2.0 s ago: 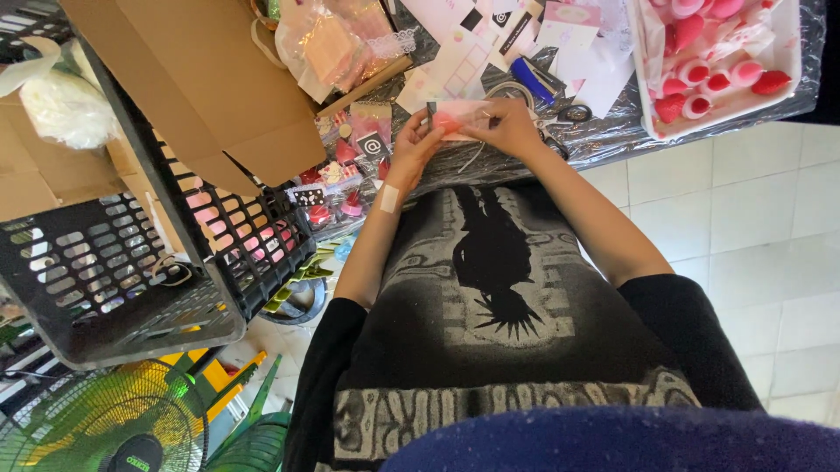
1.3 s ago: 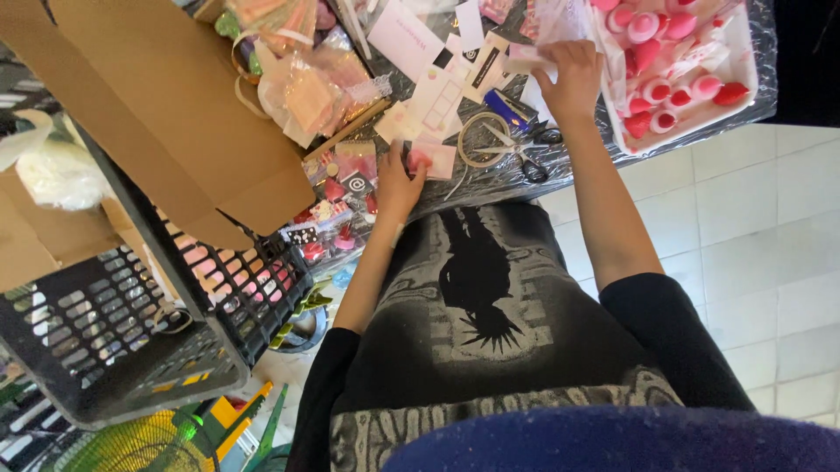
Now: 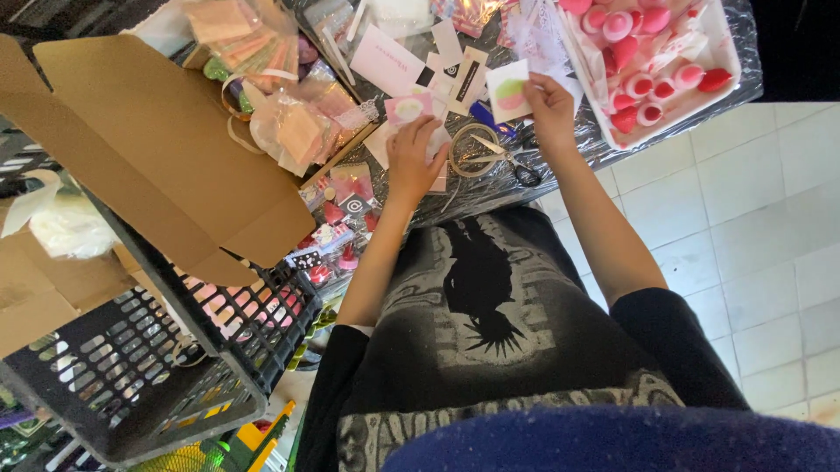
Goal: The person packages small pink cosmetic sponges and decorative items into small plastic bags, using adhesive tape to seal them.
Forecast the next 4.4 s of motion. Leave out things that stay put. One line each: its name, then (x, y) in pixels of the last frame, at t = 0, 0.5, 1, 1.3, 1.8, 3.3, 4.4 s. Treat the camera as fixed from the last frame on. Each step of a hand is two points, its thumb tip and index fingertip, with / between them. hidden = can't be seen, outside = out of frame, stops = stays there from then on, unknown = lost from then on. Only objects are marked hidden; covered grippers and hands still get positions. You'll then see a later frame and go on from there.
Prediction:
white card with green circle: (509, 90) (432, 142) (383, 166) (378, 162) (370, 153) hidden (444, 131)
left hand: (447, 146)/(437, 121) (419, 151)/(416, 139) (368, 165)/(367, 155) (367, 167)/(360, 150) (411, 199)/(396, 158) (376, 153)/(373, 130) (410, 175)/(392, 155)
right hand: (527, 85)/(522, 78) (454, 138)/(452, 132) (449, 175)/(447, 167) (437, 168)/(435, 155) (427, 165)/(435, 157) (479, 104)/(478, 90) (464, 120)/(467, 112)

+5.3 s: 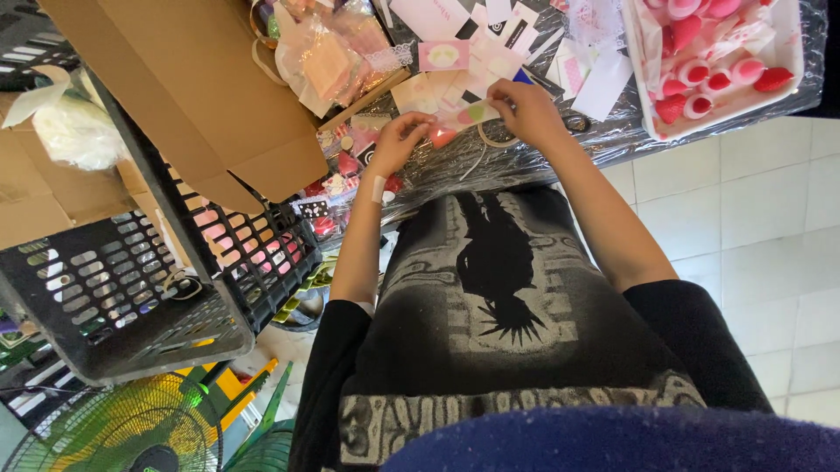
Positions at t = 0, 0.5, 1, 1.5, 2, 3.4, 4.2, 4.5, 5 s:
clear bag with pink sponge: (446, 130) (446, 129) (441, 125) (442, 107) (446, 106) (446, 116) stops
white card with green circle: (472, 113) (460, 120) (454, 117) (451, 100) (450, 99) (449, 107) stops
left hand: (428, 126)/(433, 121) (430, 129)/(432, 118) (436, 154)/(428, 93) (431, 123)/(414, 91) (436, 120)/(429, 94) (419, 112)/(433, 108) (428, 112)/(440, 111) (428, 111)/(439, 113) (437, 114)/(442, 112)
right hand: (491, 103)/(492, 95) (477, 112)/(477, 101) (471, 109)/(477, 104) (467, 98)/(477, 91) (474, 98)/(472, 96) (474, 127)/(465, 107) (465, 128)/(469, 107) stops

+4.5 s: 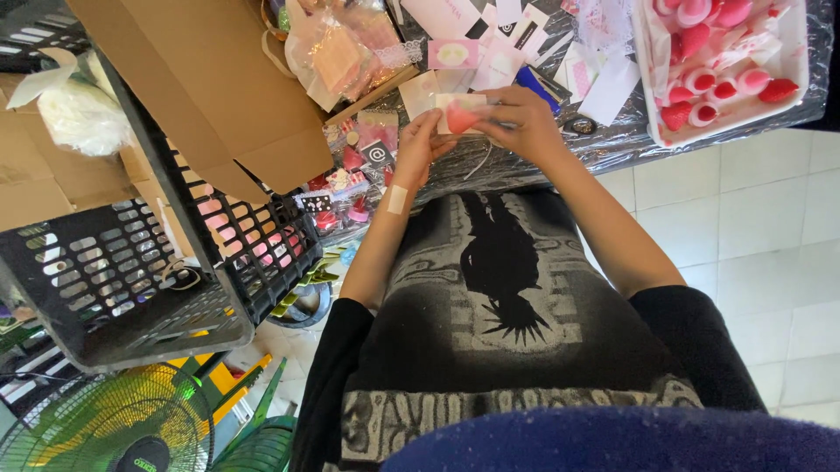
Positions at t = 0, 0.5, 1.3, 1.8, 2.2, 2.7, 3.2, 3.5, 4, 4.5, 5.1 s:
clear bag with pink sponge: (461, 115) (459, 114) (451, 114) (450, 113) (458, 116) (453, 114) (438, 105) (431, 98) (441, 83) (464, 128) (462, 144)
white card with green circle: (463, 106) (462, 108) (451, 108) (451, 107) (461, 111) (454, 110) (437, 104) (430, 99) (440, 87) (461, 134) (458, 146)
small white card with black edge: (509, 9) (509, 9) (509, 9) (509, 9) (509, 9) (509, 9) (509, 9) outside (517, 7) outside hidden
left hand: (436, 112)/(447, 114) (445, 115)/(450, 113) (441, 113)/(440, 96) (428, 107)/(438, 94) (438, 114)/(451, 95) (434, 117)/(444, 103) (431, 117)/(428, 100) (426, 112)/(421, 97) (433, 99)/(430, 85) (467, 144)/(445, 114) (456, 159)/(422, 136)
right hand: (476, 128)/(476, 111) (471, 124)/(478, 109) (479, 115)/(480, 105) (476, 117)/(481, 109) (473, 125)/(472, 107) (471, 128)/(470, 108) (524, 44)/(531, 30) (514, 19)/outside (532, 28)/(535, 22) (603, 3)/outside (541, 53)/(557, 23)

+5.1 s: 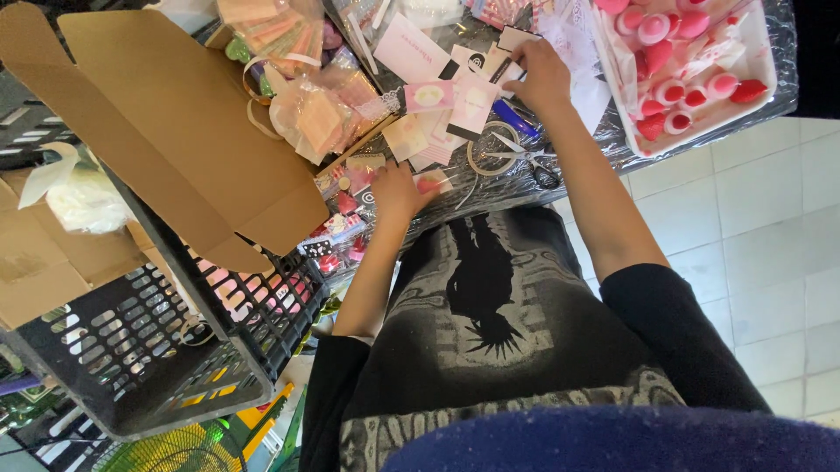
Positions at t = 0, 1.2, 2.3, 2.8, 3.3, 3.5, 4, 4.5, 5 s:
clear bag with pink sponge: (432, 184) (476, 179) stops
white card with green circle: (436, 180) hidden hidden (472, 177) stops
card with green and pink stripes: hidden hidden (456, 76) (458, 84) (449, 96) (446, 118) (462, 122) (463, 132) (507, 77)
white card with line drawing: hidden hidden hidden hidden hidden hidden (485, 82) (480, 110) (461, 115)
white card with pink star: hidden (532, 101) (532, 101) (531, 92) (545, 91) (558, 90) (592, 89) stops
left hand: (438, 190)/(403, 173) (508, 142)/(515, 114) (512, 106)/(508, 69) (439, 82)/(437, 69) (441, 130)/(434, 103) (446, 150)/(433, 128) (451, 159)/(441, 114) (440, 147)/(427, 100) (471, 98)/(465, 86)
right hand: (503, 83)/(514, 55) (548, 113)/(547, 68) (559, 86)/(560, 62) (541, 142)/(546, 85) (536, 109)/(539, 74) (546, 109)/(549, 75) (493, 109)/(487, 89) (509, 104)/(502, 81) (508, 84)/(509, 72)

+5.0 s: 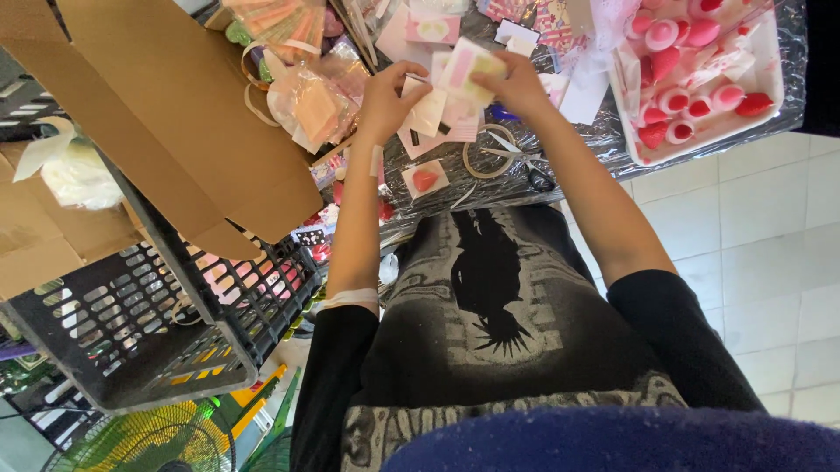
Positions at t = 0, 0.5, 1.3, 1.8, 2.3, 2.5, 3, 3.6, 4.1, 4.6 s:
card with green and pink stripes: (472, 71) (536, 56) (500, 93) (441, 113) (451, 113) (453, 111) hidden hidden (450, 97) (450, 97)
pink striped cartoon card: hidden hidden hidden hidden hidden (520, 73) (459, 113) (412, 117) (411, 124) (408, 118)
large pink card with polka-dot back: (403, 42) (403, 42) (403, 42) (403, 42) (403, 42) (403, 42) (403, 42) (400, 31) (441, 15) (499, 45)
white card with line drawing: (423, 106) (426, 71) (428, 87) (407, 91) (426, 83) (433, 76) (431, 69) stops
pink card with black bar: (450, 121) (487, 90) (468, 98) hidden hidden hidden hidden hidden hidden hidden
left hand: (429, 90)/(424, 77) (438, 78)/(437, 62) (452, 113)/(445, 103) (424, 116)/(418, 110) (437, 112)/(417, 91) (437, 106)/(404, 69) (443, 119)/(440, 109) (400, 122)/(389, 118) stops
right hand: (472, 78)/(474, 66) (537, 60)/(539, 41) (506, 91)/(505, 85) (551, 16)/outside (588, 16)/outside (519, 92)/(522, 94) (487, 110)/(470, 103) (416, 39)/(423, 9) (460, 7)/(470, 4) (508, 39)/(486, 45)

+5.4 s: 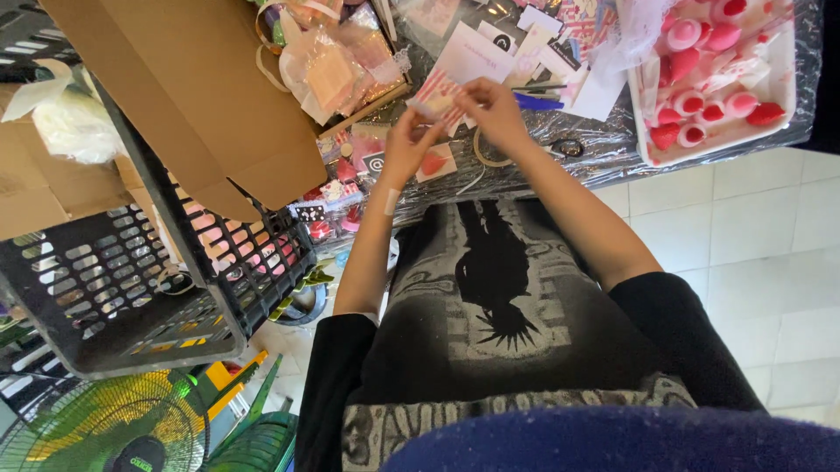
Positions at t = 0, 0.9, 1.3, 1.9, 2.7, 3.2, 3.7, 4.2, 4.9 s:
clear bag with pink sponge: (434, 161) (444, 141) (446, 132) (438, 137) (441, 139) (434, 141) (433, 133) (423, 130) (422, 128)
white card with green circle: (438, 159) (444, 133) (444, 126) (438, 129) (441, 132) (433, 134) (437, 128) (429, 125) (427, 120)
pink striped cartoon card: (440, 100) hidden hidden (482, 133) stops
left hand: (436, 125)/(429, 103) (428, 130)/(429, 115) (431, 126)/(433, 109) (448, 155)/(443, 126) (450, 160)/(440, 126) (443, 164)/(436, 125) (420, 160)/(416, 119) (416, 146)/(410, 112) (418, 142)/(409, 115)
right hand: (456, 101)/(457, 94) (461, 127)/(458, 110) (464, 118)/(460, 109) (453, 102)/(450, 95) (463, 115)/(457, 114) (460, 129)/(448, 116) (449, 138)/(440, 120) (442, 136)/(429, 117) (445, 119)/(437, 112)

